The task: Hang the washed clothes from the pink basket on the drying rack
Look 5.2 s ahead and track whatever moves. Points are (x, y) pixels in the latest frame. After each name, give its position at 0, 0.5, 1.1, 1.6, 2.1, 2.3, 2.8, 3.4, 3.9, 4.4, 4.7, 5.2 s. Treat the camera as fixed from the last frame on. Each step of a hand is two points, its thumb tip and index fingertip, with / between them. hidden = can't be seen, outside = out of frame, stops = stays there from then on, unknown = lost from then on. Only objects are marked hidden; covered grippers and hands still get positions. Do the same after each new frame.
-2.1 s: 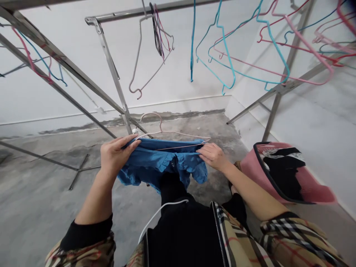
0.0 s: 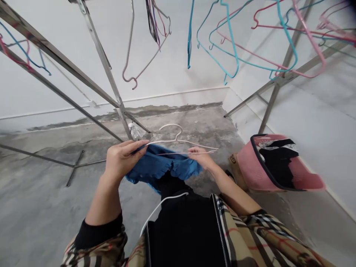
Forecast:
blue ruffled dress: (162, 166) (162, 168) (165, 160) (170, 162) (170, 164) (171, 162) (178, 162) (176, 161) (178, 162) (182, 159) (183, 160) (184, 163)
pale pink hanger: (177, 145) (179, 148) (169, 139) (167, 134) (163, 143) (165, 146) (169, 148) (172, 148) (172, 148) (172, 147) (172, 146) (176, 144)
left hand: (146, 146)/(148, 142) (149, 148)/(152, 143) (144, 144)/(145, 139) (145, 143)/(144, 139) (153, 141)/(155, 139) (154, 145)/(156, 145) (164, 149)/(164, 149) (169, 148)/(168, 149) (165, 149)/(163, 151) (166, 146)/(165, 148) (165, 146)/(164, 149) (170, 148)/(170, 142)
right hand: (188, 155)/(189, 150) (187, 163)/(186, 164) (205, 148)/(203, 141) (213, 142)/(207, 143) (201, 148)/(199, 149) (207, 151)/(205, 143) (209, 151)/(205, 144) (209, 150)/(206, 144) (213, 145)/(209, 145) (215, 141)/(210, 140) (218, 141)/(213, 140) (204, 149)/(200, 147)

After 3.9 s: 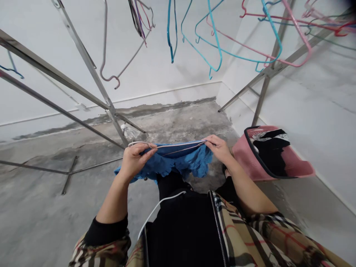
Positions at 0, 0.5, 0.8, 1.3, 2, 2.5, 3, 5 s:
blue ruffled dress: (172, 162) (176, 159) (176, 159) (178, 162) (192, 153) (171, 159) (127, 158) (91, 111)
pale pink hanger: (164, 148) (164, 147) (164, 146) (167, 144) (180, 127) (142, 121) (60, 108) hidden
left hand: (156, 150)/(155, 153) (157, 147)/(157, 149) (156, 147)/(156, 150) (161, 149)/(162, 143) (150, 135)/(151, 130) (125, 128)/(109, 116) (98, 130)/(100, 119) (229, 150)/(232, 150)
right hand: (205, 142)/(202, 143) (207, 138)/(202, 137) (210, 138)/(205, 137) (197, 147)/(192, 145) (221, 131)/(215, 129) (192, 140)/(182, 141) (140, 176)/(125, 158) unknown

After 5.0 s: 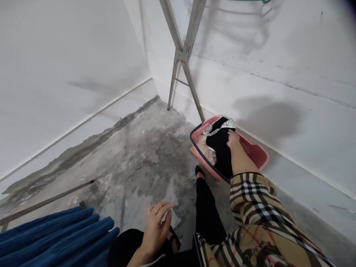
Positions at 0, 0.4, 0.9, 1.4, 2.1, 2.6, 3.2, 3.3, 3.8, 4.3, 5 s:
black dress with white lace collar: hidden (236, 152) outside hidden hidden hidden hidden hidden hidden hidden outside
left hand: (168, 210)/(174, 206) (169, 224)/(170, 211) outside unknown

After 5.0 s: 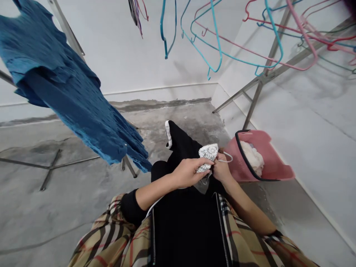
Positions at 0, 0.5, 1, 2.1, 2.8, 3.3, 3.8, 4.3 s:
black dress with white lace collar: (192, 154) (192, 162) (179, 158) (180, 154) (184, 151) (192, 155) (200, 155) (194, 159)
gray hanger: (218, 157) (223, 155) (205, 151) (187, 138) (180, 132) (191, 137) (216, 135) (195, 137)
left hand: (208, 173)/(215, 164) (195, 151)/(197, 148) (176, 141)/(179, 138) (159, 134)/(159, 132) (160, 137)/(162, 134) (169, 141)/(172, 136) (152, 132)/(152, 131) (168, 135)/(170, 130)
right hand: (206, 153)/(206, 159) (209, 154)/(210, 161) (211, 159)/(210, 155) unknown

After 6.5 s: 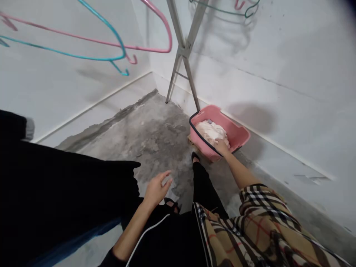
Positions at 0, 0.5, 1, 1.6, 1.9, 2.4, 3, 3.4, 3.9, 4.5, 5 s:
white lace top: (211, 132) (212, 126) (214, 118) (190, 170) (173, 179) (152, 222) (162, 201) (156, 197) (138, 237) (118, 250) (108, 236)
left hand: (171, 179)/(171, 172) (181, 174)/(182, 170) (174, 180)/(174, 170) (142, 199)/(118, 170) (84, 246)/(106, 221) (110, 250)/(134, 225) (109, 215)/(114, 198) (76, 222)/(79, 204) outside outside/(60, 261) outside/(36, 248)

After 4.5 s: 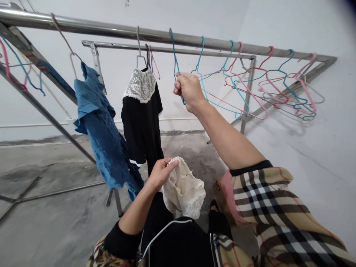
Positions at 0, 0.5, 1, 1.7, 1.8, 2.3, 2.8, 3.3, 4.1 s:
white lace top: (182, 189) (178, 179) (183, 179) (189, 185) (189, 180) (198, 186) (193, 185) (195, 187) (199, 187)
dark teal hanger: (178, 73) (209, 130) (213, 197) (204, 190) (208, 190) (216, 183) (215, 173) (204, 175) (205, 178)
left hand: (180, 160)/(180, 164) (170, 153)/(171, 155) (180, 155)/(180, 156) (196, 180)/(201, 177) (198, 184)/(205, 181) (199, 176)/(199, 172) (194, 172)/(195, 167) (183, 171)/(184, 167) (183, 169)/(184, 166)
right hand: (174, 73)/(172, 77) (216, 175)/(216, 171) (230, 199)/(222, 198) (206, 186)/(200, 190) (207, 183)/(200, 188) (216, 179)/(212, 181) (212, 181)/(212, 180) (227, 183)/(223, 181) (225, 185)/(217, 185)

